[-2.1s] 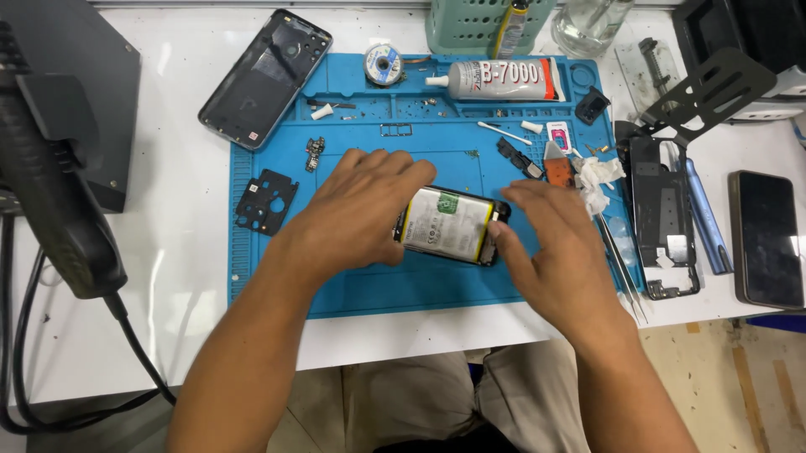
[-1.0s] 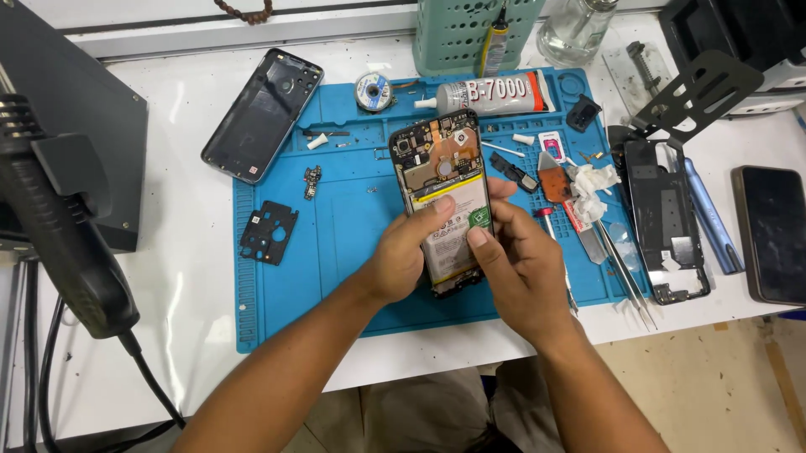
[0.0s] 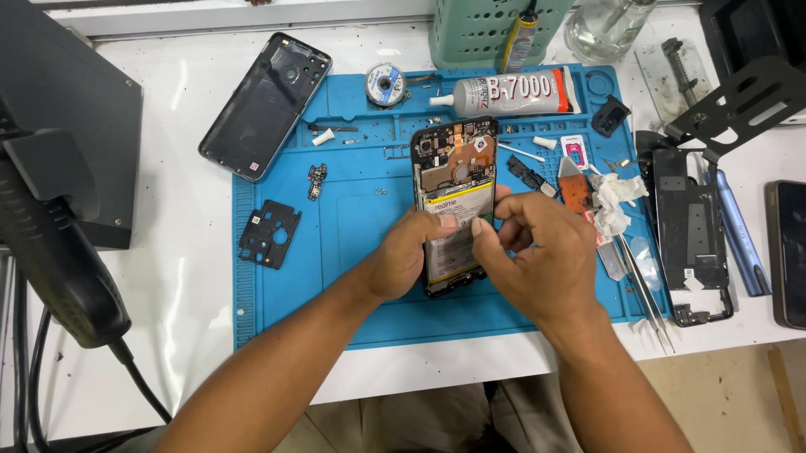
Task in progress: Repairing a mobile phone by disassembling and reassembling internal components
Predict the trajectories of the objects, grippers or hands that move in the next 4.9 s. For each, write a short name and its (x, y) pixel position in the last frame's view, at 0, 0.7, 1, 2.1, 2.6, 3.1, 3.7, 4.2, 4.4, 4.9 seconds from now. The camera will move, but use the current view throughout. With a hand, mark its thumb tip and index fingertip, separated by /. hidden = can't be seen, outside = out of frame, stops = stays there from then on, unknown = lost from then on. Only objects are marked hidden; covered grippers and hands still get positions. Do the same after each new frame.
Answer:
opened phone with exposed battery: (456, 206) (459, 206) (456, 208) (465, 217) (469, 225) (470, 233) (473, 246) (479, 260) stops
left hand: (480, 213)/(501, 176) (468, 220)/(489, 163) (465, 217)/(492, 179) (457, 223)/(501, 214) (463, 233)/(484, 218) (477, 253)/(503, 235) (485, 280)/(500, 267) (497, 281)/(508, 273) (502, 283)/(512, 269) (505, 292)/(515, 283)
right hand: (487, 219)/(498, 216) (487, 219)/(497, 214) (481, 220)/(497, 217) (531, 219)/(561, 199) (520, 219)/(536, 205) (516, 222)/(535, 206) (502, 217)/(529, 196) (502, 222)/(525, 189) stops

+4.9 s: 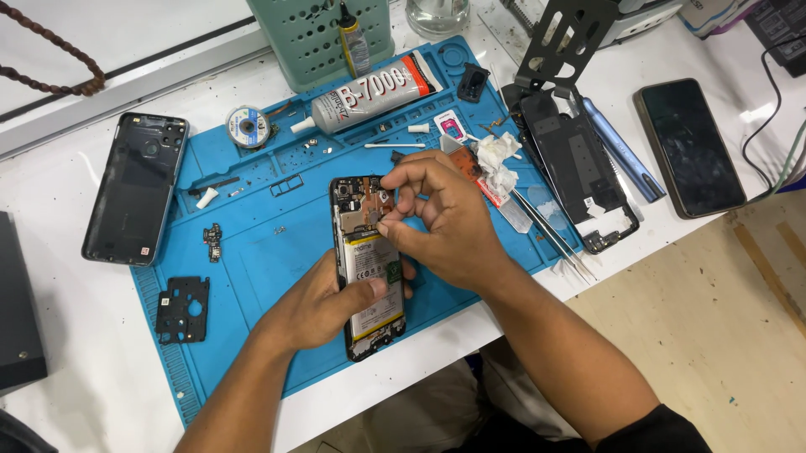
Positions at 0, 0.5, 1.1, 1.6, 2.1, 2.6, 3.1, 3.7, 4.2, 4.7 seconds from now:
opened phone with exposed battery: (366, 266) (366, 267) (361, 259) (355, 251) (358, 252) (356, 248) (340, 245) (347, 243) (342, 249) (355, 246)
left hand: (391, 287)/(411, 271) (396, 291)/(417, 288) (383, 279)/(406, 259) (376, 266)/(399, 247) (376, 267)/(399, 250) (372, 267)/(398, 253) (364, 277)/(379, 276) (373, 269)/(386, 262) (364, 254)/(380, 229) (377, 256)/(393, 252)
right hand: (383, 224)/(387, 183) (381, 227)/(384, 184) (383, 220)/(364, 177) (379, 203)/(355, 178) (379, 201)/(360, 179) (376, 197)/(359, 179) (364, 185)/(358, 181) (360, 184)/(351, 183) (360, 189)/(335, 180) (359, 192)/(355, 177)

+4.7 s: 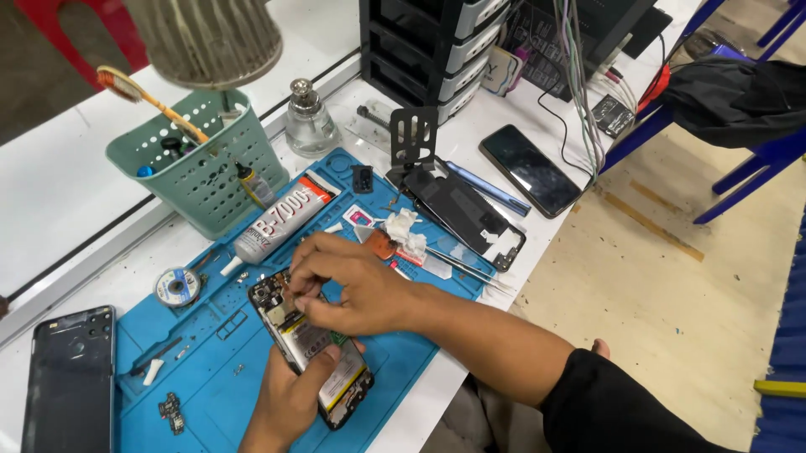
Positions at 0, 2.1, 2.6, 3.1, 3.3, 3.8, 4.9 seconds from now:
opened phone with exposed battery: (312, 346) (318, 354) (317, 360) (327, 361) (326, 358) (319, 359) (317, 363)
right hand: (299, 299)/(292, 290) (313, 320)/(299, 303) (316, 322)/(304, 307) (317, 319)/(316, 305) (315, 323)/(313, 300) (314, 323)/(308, 302) (333, 300)/(307, 305)

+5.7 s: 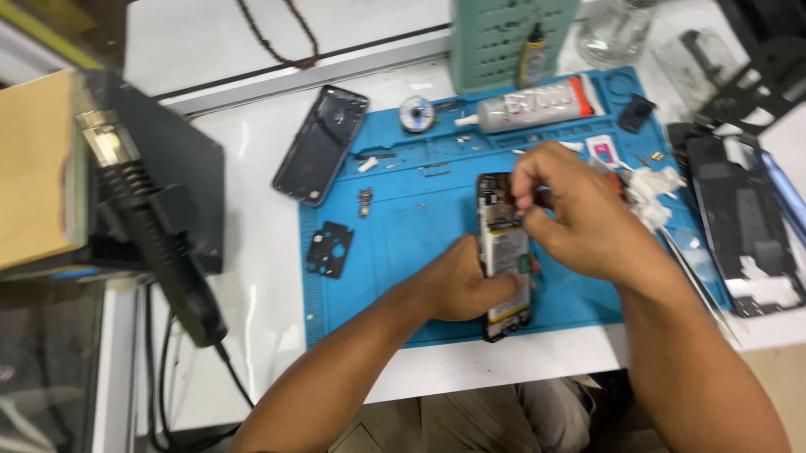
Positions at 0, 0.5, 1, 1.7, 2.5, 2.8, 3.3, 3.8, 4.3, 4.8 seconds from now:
opened phone with exposed battery: (505, 254) (509, 240) (490, 247) (490, 250) (487, 233) (491, 229) (485, 240) stops
left hand: (516, 278)/(535, 267) (524, 274)/(537, 262) (507, 234)/(527, 222) (501, 218)/(505, 227) (487, 200)/(502, 187) (493, 201)/(506, 196) (493, 217)/(509, 202) (493, 226)/(514, 208) (494, 246)/(513, 219) (498, 246)/(516, 213)
right hand: (537, 209)/(527, 200) (532, 201)/(541, 179) (516, 213)/(517, 206) (511, 212)/(510, 211) (510, 209)/(520, 206) (519, 197)/(534, 185) (512, 191)/(527, 165) (520, 182)/(517, 162) (493, 212)/(516, 163) (513, 218)/(515, 163)

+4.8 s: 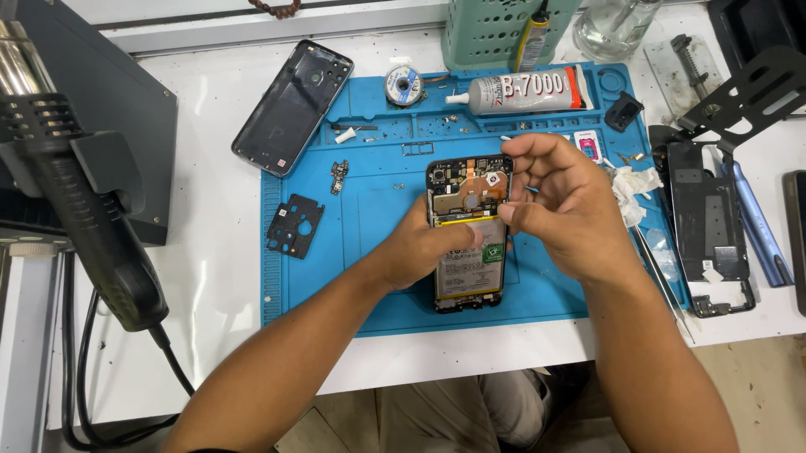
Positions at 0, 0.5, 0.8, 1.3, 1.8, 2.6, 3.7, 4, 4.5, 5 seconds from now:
left hand: (481, 237)/(501, 204) (485, 218)/(506, 192) (491, 223)/(509, 189) (502, 246)/(515, 207) (487, 255)/(513, 229) (437, 223)/(512, 216) (470, 248)/(507, 236) (472, 244)/(507, 232) (481, 258)/(510, 239) (484, 254)/(506, 232)
right hand: (499, 209)/(507, 151) (506, 205)/(506, 151) (515, 182)/(512, 150) (527, 165)/(517, 154) (519, 170)/(512, 160) (532, 164)/(536, 155) (512, 170)/(505, 163) (514, 173)/(507, 166) (510, 177)/(500, 170) (517, 172)/(510, 160)

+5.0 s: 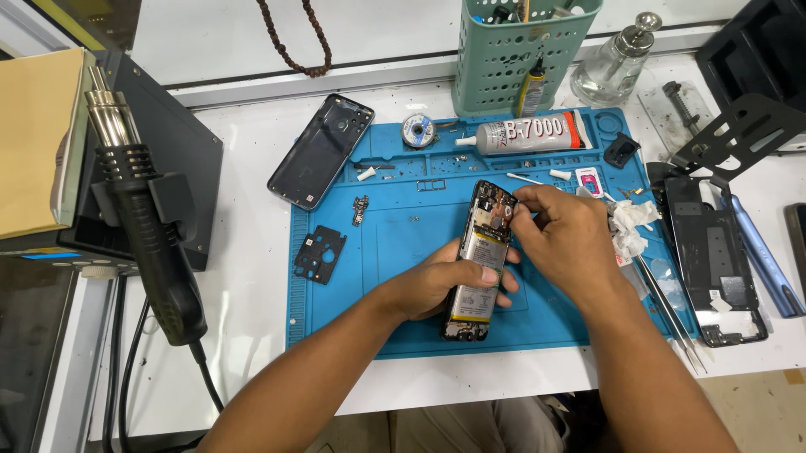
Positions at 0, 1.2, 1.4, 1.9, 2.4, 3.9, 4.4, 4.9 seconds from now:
opened phone with exposed battery: (480, 260) (476, 264) (476, 264) (479, 273) (482, 264) (483, 266) (480, 277) (477, 275)
left hand: (493, 280)/(514, 261) (495, 277)/(525, 254) (495, 279)/(525, 254) (495, 286)/(514, 248) (494, 279)/(504, 236) (500, 286)/(519, 239) (502, 291)/(534, 263) (501, 291)/(532, 263)
right hand: (523, 205)/(516, 194) (526, 210)/(519, 198) (522, 209)/(516, 199) (523, 210)/(516, 204) (528, 213)/(516, 212) (516, 218)/(516, 205) (525, 225)/(518, 205) (522, 222)/(518, 206)

